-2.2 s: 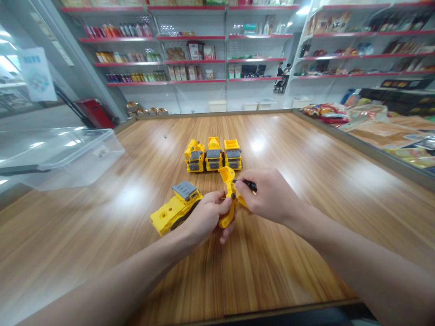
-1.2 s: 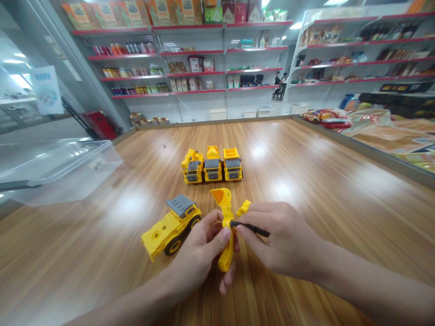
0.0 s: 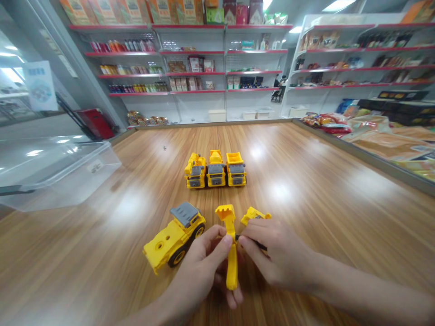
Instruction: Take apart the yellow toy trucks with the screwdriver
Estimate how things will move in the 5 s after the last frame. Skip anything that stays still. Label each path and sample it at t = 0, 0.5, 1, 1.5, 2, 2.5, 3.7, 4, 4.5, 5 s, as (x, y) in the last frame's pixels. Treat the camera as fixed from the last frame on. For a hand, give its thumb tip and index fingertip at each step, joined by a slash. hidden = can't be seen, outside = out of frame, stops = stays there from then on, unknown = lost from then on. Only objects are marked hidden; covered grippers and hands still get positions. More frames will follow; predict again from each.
black screwdriver: (257, 244) (257, 248) (256, 256) (254, 248) (255, 247) (260, 249) (264, 250) (262, 250) (265, 246) (264, 244)
small gray screw: (237, 238) (238, 243) (235, 248) (237, 246) (238, 244) (241, 246) (243, 247) (243, 247) hidden hidden
left hand: (232, 235)/(233, 247) (234, 239)/(233, 254) (233, 246)/(231, 260) (235, 240)/(233, 255) (235, 241)/(236, 253) (236, 247)/(236, 256) (243, 243)/(240, 256) (242, 244)/(243, 256) (233, 242)/(244, 250) (234, 246)/(239, 237)
right hand: (244, 241)/(251, 255) (246, 246)/(252, 260) (245, 252)/(247, 268) (246, 252)/(245, 256) (248, 249)/(246, 255) (247, 249)/(248, 261) (251, 248)/(257, 264) (250, 250)/(257, 263) (249, 246)/(250, 254) (243, 244)/(247, 258)

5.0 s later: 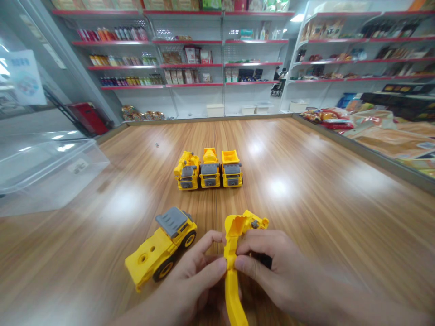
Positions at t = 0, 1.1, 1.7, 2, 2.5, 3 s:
yellow excavator arm with bucket: (231, 260) (228, 262) (223, 254) (222, 250) (224, 250) (225, 237)
black screwdriver: (260, 259) (260, 266) (270, 221) (268, 217) (261, 218) (265, 222)
small gray screw: hidden (238, 263) (249, 218) (254, 216) (256, 220) (254, 224)
yellow square excavator base: (256, 222) (256, 222) (256, 222) (256, 222) (256, 222) (249, 229)
left hand: (226, 260)/(232, 249) (221, 259)/(228, 249) (220, 249)/(223, 240) (219, 246)/(220, 237) (223, 249)/(223, 240) (227, 251)/(222, 231)
right hand: (236, 258)/(241, 275) (244, 267)/(241, 273) (254, 222)/(249, 223) (260, 216)/(256, 220) (264, 222)/(263, 228) (264, 225)/(260, 227)

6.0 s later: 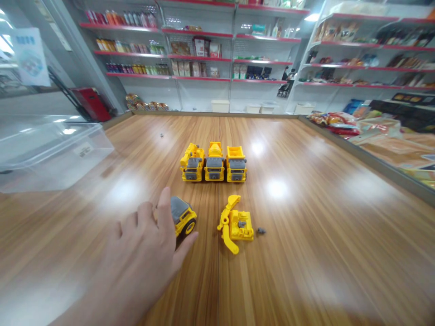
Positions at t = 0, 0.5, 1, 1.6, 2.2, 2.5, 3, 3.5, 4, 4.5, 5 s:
black screwdriver: hidden hidden (287, 270) (266, 234) (262, 240) (257, 248) (263, 258) stops
yellow flatbed toy truck chassis: (180, 220) (186, 217) (204, 217) (206, 240) (202, 258) (204, 264) (213, 268) stops
black toy wheel with yellow hub: hidden hidden hidden (236, 222) (217, 240) (220, 243) (233, 254) (234, 253) (236, 256) stops
left hand: (188, 225)/(166, 192) (182, 235)/(181, 200) (211, 230)/(200, 196) (200, 222)/(226, 231) (203, 213)/(223, 231) (209, 220)/(227, 244) (216, 228)/(228, 227) (215, 226)/(228, 228) (215, 227)/(230, 233) (214, 225)/(227, 237) (216, 226)/(227, 238)

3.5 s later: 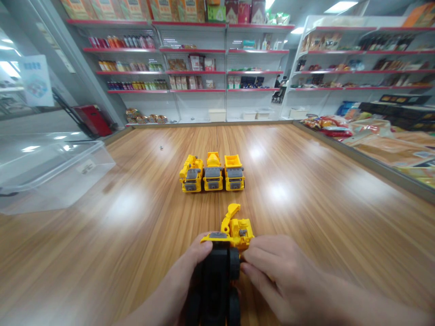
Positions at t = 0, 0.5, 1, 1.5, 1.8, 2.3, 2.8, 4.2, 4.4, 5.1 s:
left hand: (214, 238)/(228, 238) (215, 238)/(230, 243) (213, 237)/(227, 248) stops
right hand: (248, 267)/(255, 283) (249, 270)/(260, 286) (252, 275)/(254, 280) (251, 272)/(260, 284) (252, 273)/(255, 279) (253, 271)/(263, 287) (253, 271)/(253, 280) (254, 276)/(245, 271) (242, 280)/(243, 267) (243, 282)/(238, 255)

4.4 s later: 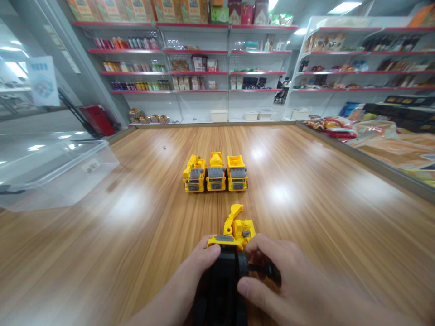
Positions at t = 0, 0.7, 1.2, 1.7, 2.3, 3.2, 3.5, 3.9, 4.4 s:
black screwdriver: (268, 271) (270, 268) (272, 264) (275, 223) (273, 216) (264, 281) (264, 283) (244, 287) (271, 287)
yellow flatbed toy truck chassis: (222, 283) (222, 282) (217, 280) (212, 275) (211, 273) (217, 269) (219, 270) (213, 265) (215, 267)
black toy wheel with yellow hub: (243, 266) (244, 267) (247, 261) (267, 222) (263, 223) stops
left hand: (222, 240)/(234, 248) (219, 241)/(232, 249) (212, 234)/(234, 255) (206, 230)/(231, 250) (204, 228)/(229, 248) (202, 231)/(230, 242) (205, 237)/(225, 228) (216, 262)/(224, 241) (220, 268)/(225, 242)
right hand: (247, 282)/(247, 269) (247, 284)/(243, 257) (248, 276)/(245, 254) (270, 226)/(265, 221) (268, 220)/(262, 215) (254, 280)/(250, 292) (259, 288)/(252, 300) (255, 286)/(261, 309) (255, 285)/(259, 305)

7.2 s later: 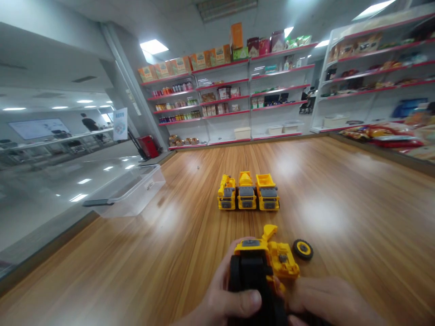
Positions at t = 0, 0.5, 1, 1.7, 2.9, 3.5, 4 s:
yellow flatbed toy truck chassis: (254, 281) (254, 291) (257, 289) (258, 289) (254, 285) (256, 292) (255, 290)
left hand: (260, 304)/(255, 247) (257, 286)/(265, 274) (266, 295)/(262, 255) (267, 293)/(261, 255) (263, 285)/(260, 254) (263, 285)/(263, 262) (276, 301)/(271, 270)

